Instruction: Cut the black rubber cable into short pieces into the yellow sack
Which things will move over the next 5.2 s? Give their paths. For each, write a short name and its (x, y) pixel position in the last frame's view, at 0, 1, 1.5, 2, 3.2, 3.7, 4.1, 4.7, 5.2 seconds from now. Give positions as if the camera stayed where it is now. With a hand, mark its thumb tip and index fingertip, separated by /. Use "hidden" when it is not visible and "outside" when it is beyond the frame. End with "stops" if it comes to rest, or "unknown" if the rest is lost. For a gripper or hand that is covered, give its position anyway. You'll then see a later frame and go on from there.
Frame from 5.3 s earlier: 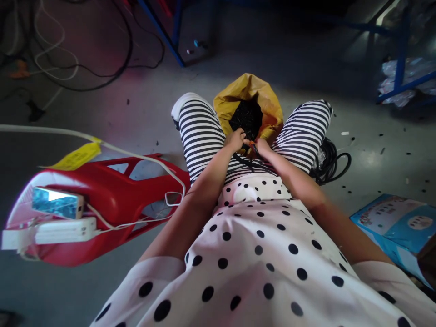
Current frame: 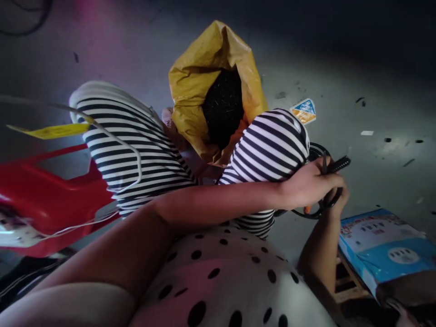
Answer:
scissors with black handles and orange trim: (310, 207) (203, 229) (196, 177) (211, 147) (211, 148) (208, 150) (207, 150) (208, 149) (216, 147)
black rubber cable: (328, 186) (160, 246) (198, 185) (199, 176) (199, 190) stops
left hand: (345, 181)/(333, 179) (18, 195)/(111, 190) (172, 119)/(174, 127) (174, 118)/(174, 120) (183, 111)/(182, 108) (186, 116)/(188, 114) (187, 117)/(190, 115) (193, 121)/(197, 118) (201, 131)/(209, 127)
right hand: (335, 178)/(324, 175) (172, 226)/(199, 206) (169, 181)/(202, 169) (188, 139)/(210, 146) (187, 143)/(214, 146) (184, 145)/(211, 148) (184, 145)/(211, 150) (182, 144)/(212, 149) (194, 138)/(214, 145)

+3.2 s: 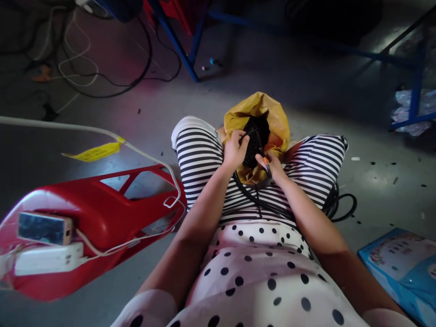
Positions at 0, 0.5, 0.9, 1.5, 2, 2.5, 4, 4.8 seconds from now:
left hand: (246, 137)/(246, 135) (248, 140)/(249, 139) (249, 141)/(251, 139) (251, 143)/(253, 142) (254, 150)/(257, 148) (254, 152)/(256, 151) (245, 146)/(245, 147) (249, 148)/(251, 149)

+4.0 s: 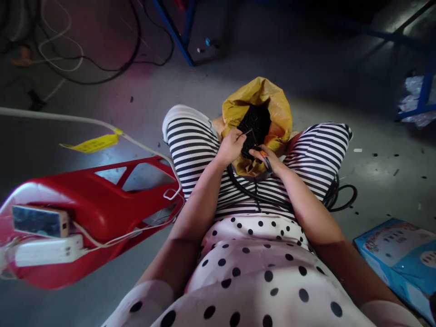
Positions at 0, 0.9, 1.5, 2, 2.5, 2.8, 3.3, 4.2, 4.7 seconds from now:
left hand: (244, 136)/(244, 138) (248, 139)/(250, 140) (249, 140)/(251, 140) (250, 145)/(254, 145) (249, 139)/(250, 140) (248, 139)/(249, 140) (248, 138)/(248, 140) (252, 140)/(252, 140) (246, 130)/(244, 136)
right hand: (249, 150)/(254, 153) (248, 151)/(255, 154) (248, 150)/(255, 154) (248, 148)/(256, 156) (248, 148)/(261, 158) (247, 149)/(260, 158) (247, 151)/(259, 159) (248, 149)/(262, 155) unknown

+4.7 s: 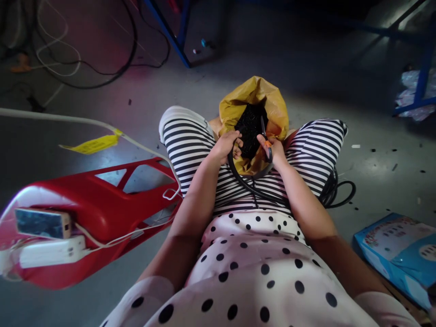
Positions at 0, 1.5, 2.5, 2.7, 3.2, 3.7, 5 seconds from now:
scissors with black handles and orange trim: hidden (270, 139) (250, 148) (241, 151) (244, 153) (244, 151) (251, 148)
black rubber cable: (247, 186) (246, 186) (249, 183) (245, 185) (241, 179) (242, 180) (248, 177)
left hand: (243, 129)/(241, 135) (234, 119)/(230, 122) (236, 115)/(240, 133) (246, 131)/(245, 140) (244, 146)/(242, 142) (243, 128)/(245, 143) (237, 133)/(233, 136)

